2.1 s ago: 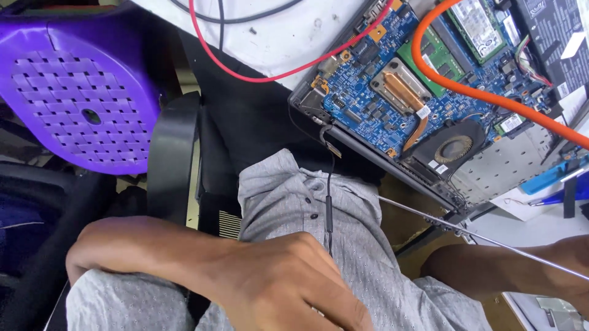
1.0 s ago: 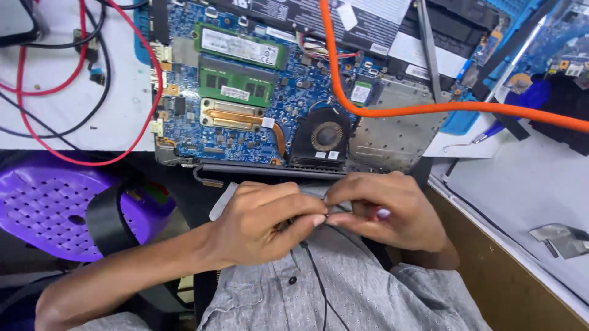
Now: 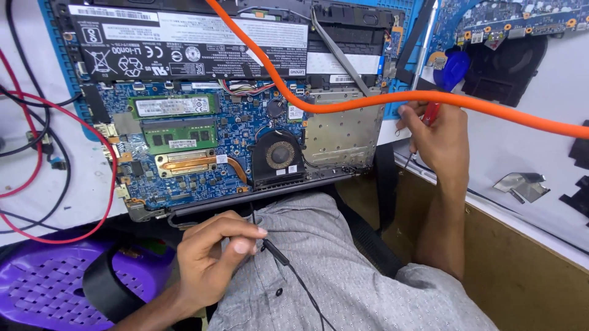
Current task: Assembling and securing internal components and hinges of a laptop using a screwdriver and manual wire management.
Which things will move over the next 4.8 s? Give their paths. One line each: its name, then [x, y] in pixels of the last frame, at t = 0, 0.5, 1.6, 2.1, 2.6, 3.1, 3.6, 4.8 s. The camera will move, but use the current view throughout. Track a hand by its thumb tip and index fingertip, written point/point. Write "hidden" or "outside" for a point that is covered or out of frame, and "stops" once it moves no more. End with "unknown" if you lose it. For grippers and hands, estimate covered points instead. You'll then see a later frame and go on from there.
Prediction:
red-handled screwdriver: [422, 131] [426, 136] [448, 153] [440, 132] [419, 132] [414, 129] [441, 154] [458, 149]
opened laptop with exposed motherboard: [235, 106] [235, 106] [245, 103] [226, 102] [229, 106] [251, 98] [257, 101] [257, 101]
left hand: [247, 242]/[261, 234] [206, 235]/[218, 232] [180, 228]/[170, 220] [148, 238]/[118, 235] [158, 190]/[92, 158] [152, 188]/[86, 156] [304, 4]/[311, 11] [261, 131]/[256, 132]
right hand: [403, 107]/[404, 112] [413, 102]/[415, 123] [505, 96]/[473, 120] [470, 79]/[432, 109] [407, 106]/[386, 95] [401, 109]/[379, 95] [442, 158]/[426, 166] [507, 110]/[477, 119]

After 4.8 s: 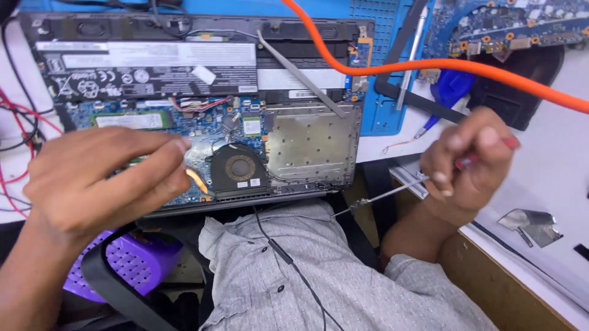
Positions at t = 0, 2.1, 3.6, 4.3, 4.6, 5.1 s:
red-handled screwdriver: [427, 178] [421, 129] [176, 265] [263, 234] [405, 209] [334, 167]
left hand: [183, 150]/[178, 150] outside/[17, 107] [166, 258]/[161, 252] [122, 252]/[116, 246] [144, 241]/[139, 240] [148, 235]/[141, 235]
right hand: [484, 139]/[454, 145] [400, 94]/[409, 98] [155, 269]/[160, 261] [254, 216]/[267, 204] [423, 226]/[473, 225] [402, 179]/[392, 191]

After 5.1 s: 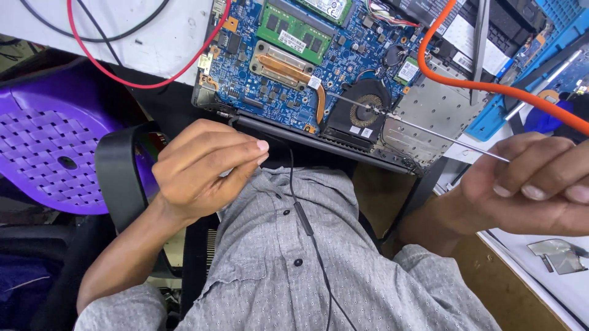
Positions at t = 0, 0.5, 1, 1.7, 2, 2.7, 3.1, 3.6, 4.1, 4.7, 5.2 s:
red-handled screwdriver: [483, 152] [498, 176] [449, 184] [490, 189] [466, 183] [446, 182] [435, 186] [434, 171] [398, 161] [387, 172] [312, 266]
left hand: [267, 151]/[262, 149] [270, 152]/[265, 145] [278, 164]/[270, 150] [264, 156]/[258, 142] [263, 164]/[262, 148] [257, 154]/[255, 146] [251, 151]/[246, 142] [188, 116]/[184, 103] [208, 98]/[199, 81] [209, 97]/[197, 80] [215, 99]/[201, 85]
right hand: outside/[565, 193] [577, 195]/[553, 219] [572, 195]/[538, 216] [577, 221]/[565, 232] [573, 243]/[535, 228] [568, 241]/[529, 233] [532, 244]/[502, 237] [552, 250]/[491, 228] [531, 265]/[466, 221] [515, 290]/[451, 240] [333, 327]/[312, 286]

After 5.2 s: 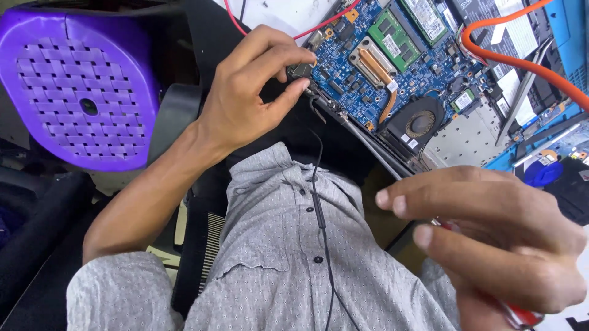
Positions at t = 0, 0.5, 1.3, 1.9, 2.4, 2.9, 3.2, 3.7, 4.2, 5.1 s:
red-handled screwdriver: [437, 221] [394, 220] [387, 219] [400, 225] [415, 233] [416, 243] [406, 234] [416, 234] [426, 234] [444, 277]
left hand: [306, 79]/[311, 61] [342, 164]/[358, 140] [368, 172]/[394, 173] [382, 159]/[391, 161] [367, 178]/[362, 154] [395, 176]/[400, 173] [365, 158]/[380, 149] [386, 141]/[351, 133] [375, 136]/[383, 151] [380, 147]/[409, 141]
right hand: [465, 268]/[427, 241] [349, 283]/[389, 188] [340, 243]/[423, 242] unknown

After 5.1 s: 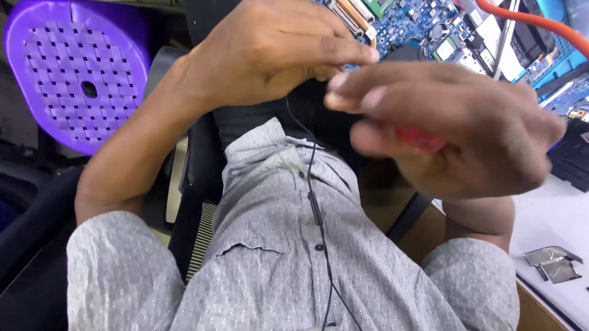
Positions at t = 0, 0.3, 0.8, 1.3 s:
red-handled screwdriver: [391, 127] [366, 146] [365, 120] [357, 116]
left hand: [343, 62]/[369, 53] [330, 72]/[362, 61] [323, 52]/[333, 63] [330, 72]/[333, 71]
right hand: [351, 128]/[377, 106] [340, 107]/[319, 115] [328, 122]/[353, 106] [320, 130]/[350, 102]

